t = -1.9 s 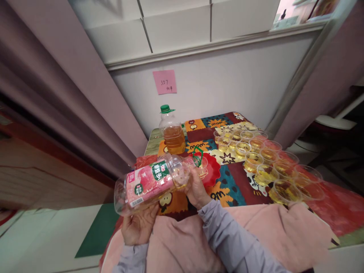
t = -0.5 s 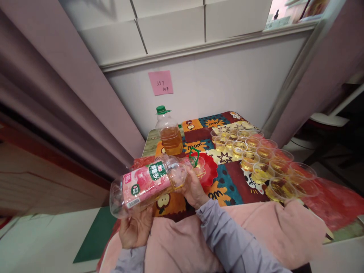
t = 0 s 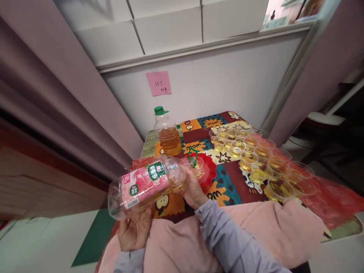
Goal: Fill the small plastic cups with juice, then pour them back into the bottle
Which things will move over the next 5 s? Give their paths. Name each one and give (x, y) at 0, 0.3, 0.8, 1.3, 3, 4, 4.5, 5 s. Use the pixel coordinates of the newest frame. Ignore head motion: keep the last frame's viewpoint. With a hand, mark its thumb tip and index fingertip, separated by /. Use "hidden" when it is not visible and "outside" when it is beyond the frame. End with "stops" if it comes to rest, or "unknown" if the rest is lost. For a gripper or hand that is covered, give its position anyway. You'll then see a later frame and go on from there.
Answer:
clear juice bottle with pink label: (149, 186) (149, 185) (150, 185) (150, 184) (150, 185) (150, 199) stops
right hand: (184, 166)/(175, 166) (184, 166)/(175, 166) (184, 165)/(174, 166) (185, 166)/(174, 166) (185, 166)/(176, 165) (171, 191)/(169, 175) (196, 160)/(198, 152) (194, 171)/(191, 157)

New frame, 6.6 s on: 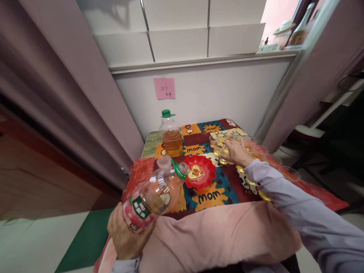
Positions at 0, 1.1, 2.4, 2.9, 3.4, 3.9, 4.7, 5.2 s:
small clear plastic cup: hidden (165, 164) (197, 165) stops
right hand: (220, 154)/(220, 144) (163, 166)/(161, 165) (200, 168)/(199, 170) (196, 173)/(196, 163) (172, 191)/(169, 172) (178, 177)/(174, 166) (183, 170)/(176, 165) (185, 168)/(177, 164)

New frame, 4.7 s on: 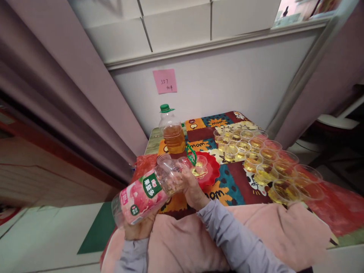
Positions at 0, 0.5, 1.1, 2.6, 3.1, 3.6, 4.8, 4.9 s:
clear juice bottle with pink label: (152, 193) (153, 189) (155, 188) (154, 186) (154, 185) stops
right hand: (182, 170)/(176, 163) (184, 168)/(177, 163) (185, 167)/(177, 164) (188, 165)/(178, 165) (188, 164)/(176, 166) stops

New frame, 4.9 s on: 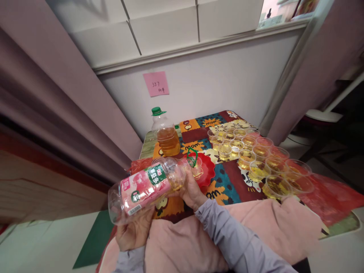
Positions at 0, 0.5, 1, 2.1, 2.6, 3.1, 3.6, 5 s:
left hand: (123, 210)/(129, 193) (124, 212)/(128, 193) (122, 214)/(128, 194) (125, 214)/(127, 193) (129, 215)/(128, 192) (124, 213)/(128, 193) stops

